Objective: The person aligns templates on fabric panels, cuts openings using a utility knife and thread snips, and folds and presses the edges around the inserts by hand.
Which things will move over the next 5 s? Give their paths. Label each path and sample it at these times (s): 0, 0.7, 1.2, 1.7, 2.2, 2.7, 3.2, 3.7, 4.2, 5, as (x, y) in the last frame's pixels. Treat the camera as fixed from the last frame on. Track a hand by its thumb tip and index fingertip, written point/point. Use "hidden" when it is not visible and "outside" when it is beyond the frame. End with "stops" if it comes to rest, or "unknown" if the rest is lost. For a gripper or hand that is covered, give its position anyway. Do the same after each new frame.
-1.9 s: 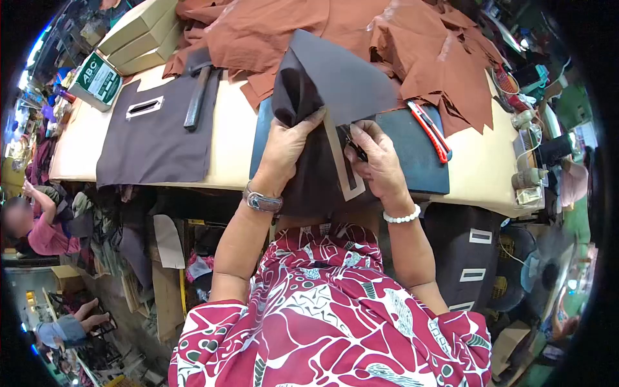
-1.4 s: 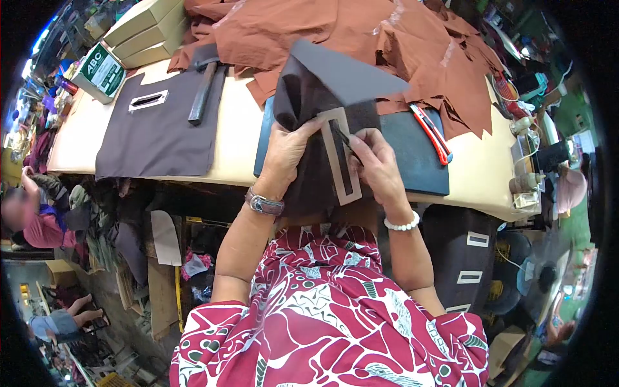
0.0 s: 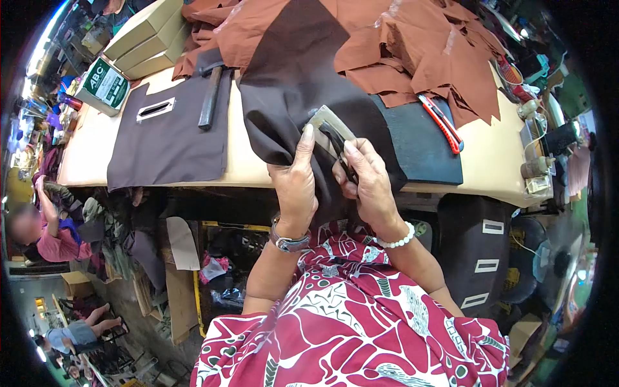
dark brown fabric panel with a beige slot template: (314, 116) (317, 112) (332, 108) (327, 132) (320, 113) (285, 156) (277, 158) (290, 154) (335, 155) (339, 156)
black thread snips: (340, 157) (340, 145) (367, 145) (347, 104) (349, 116) (351, 127) (423, 76) (397, 127) (380, 144) (376, 136)
left hand: (306, 130)/(294, 117) (312, 134)/(300, 117) (320, 113)/(317, 99) (326, 116)/(320, 100) (306, 85)/(302, 71) (305, 163)/(283, 77) (237, 147)/(237, 135) (297, 102)/(298, 99) (349, 110)/(349, 102) (355, 116)/(357, 114)
right hand: (349, 142)/(343, 151) (344, 137)/(346, 142) (359, 144)/(353, 110) (344, 111)/(346, 99) (378, 149)/(370, 134) (362, 136)/(346, 122) (420, 78)/(414, 65) (400, 115)/(384, 113) (384, 129)/(377, 135) (378, 126)/(379, 129)

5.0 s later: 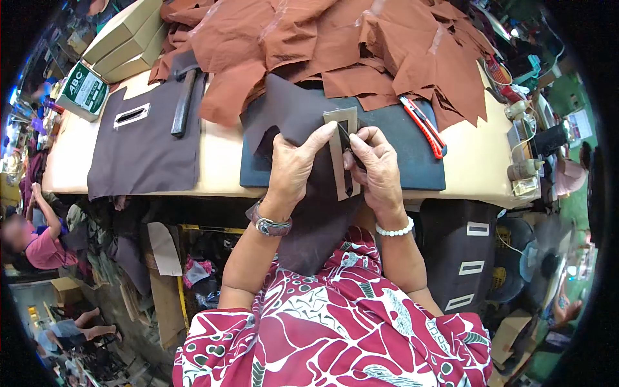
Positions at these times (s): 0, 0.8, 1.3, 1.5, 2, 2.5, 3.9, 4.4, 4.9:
dark brown fabric panel with a beige slot template: (311, 169) (316, 149) (327, 137) (328, 135) (330, 150) (332, 160) (310, 175) (309, 167) (306, 164)
black thread snips: (351, 148) (361, 167) (368, 155) (368, 154) (411, 143) (413, 152) stops
left hand: (329, 126)/(331, 124) (346, 135)/(342, 128) (354, 126)/(354, 119) (357, 123)/(356, 117) (334, 111)/(329, 100) (339, 118)/(339, 109) (307, 155)/(307, 131) (324, 162)/(329, 154) (322, 162)/(328, 153)
right hand: (354, 135)/(356, 138) (372, 149)/(373, 155) (380, 149)/(380, 155) (381, 145)/(381, 151) (407, 138)/(415, 136) (354, 123)/(356, 117) (357, 165)/(348, 135) (366, 166)/(358, 149) (361, 161)/(367, 139)

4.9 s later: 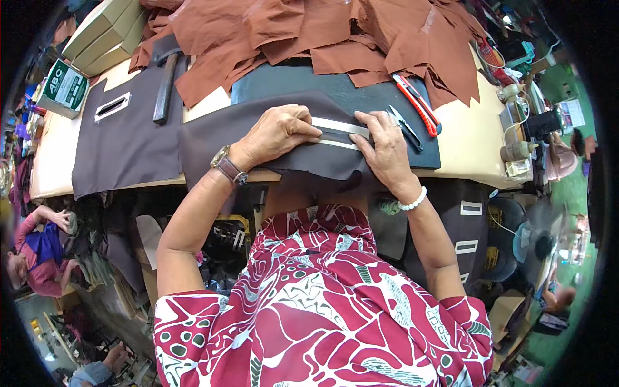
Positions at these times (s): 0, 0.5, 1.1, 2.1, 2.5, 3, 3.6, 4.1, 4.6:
dark brown fabric panel with a beige slot template: (295, 143) (278, 142) (265, 144) (299, 44) (325, 97) (334, 97) (342, 100) (342, 98) (337, 100)
left hand: (313, 141)/(319, 132) (275, 137)/(270, 129) (272, 138)/(255, 127) (323, 70)/(306, 47) (337, 128)/(334, 102) (355, 138)/(348, 132) (358, 144)/(352, 134) (346, 146)/(347, 138) (345, 146)/(346, 140)
right hand: (354, 139)/(360, 116) (326, 134)/(336, 95) (279, 129)/(284, 80) (386, 29)/(393, 19) (434, 119)/(458, 102) (376, 144)/(375, 130) (375, 145)/(373, 128) (374, 147)/(371, 135) (353, 138)/(359, 112)

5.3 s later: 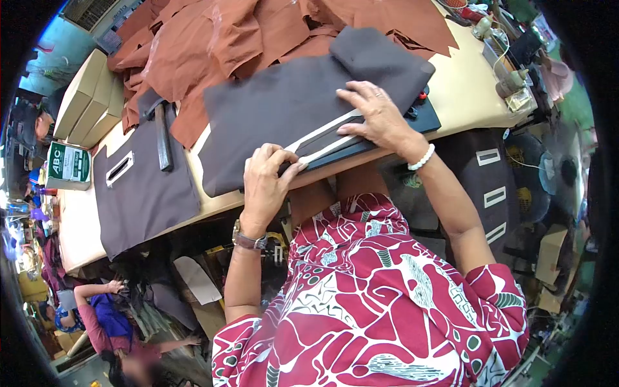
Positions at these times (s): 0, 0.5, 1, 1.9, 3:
dark brown fabric panel with a beige slot template: (309, 106) (304, 115) (294, 107) (169, 104) (97, 141)
left hand: (299, 166)/(292, 160) (298, 169)/(288, 165) (290, 168)/(280, 155) (62, 144)/(63, 147) (65, 216)/(61, 210)
right hand: (339, 131)/(341, 91) (311, 158)/(305, 106) (298, 148)/(293, 93) (213, 38)/(213, 32) (141, 125)/(126, 128)

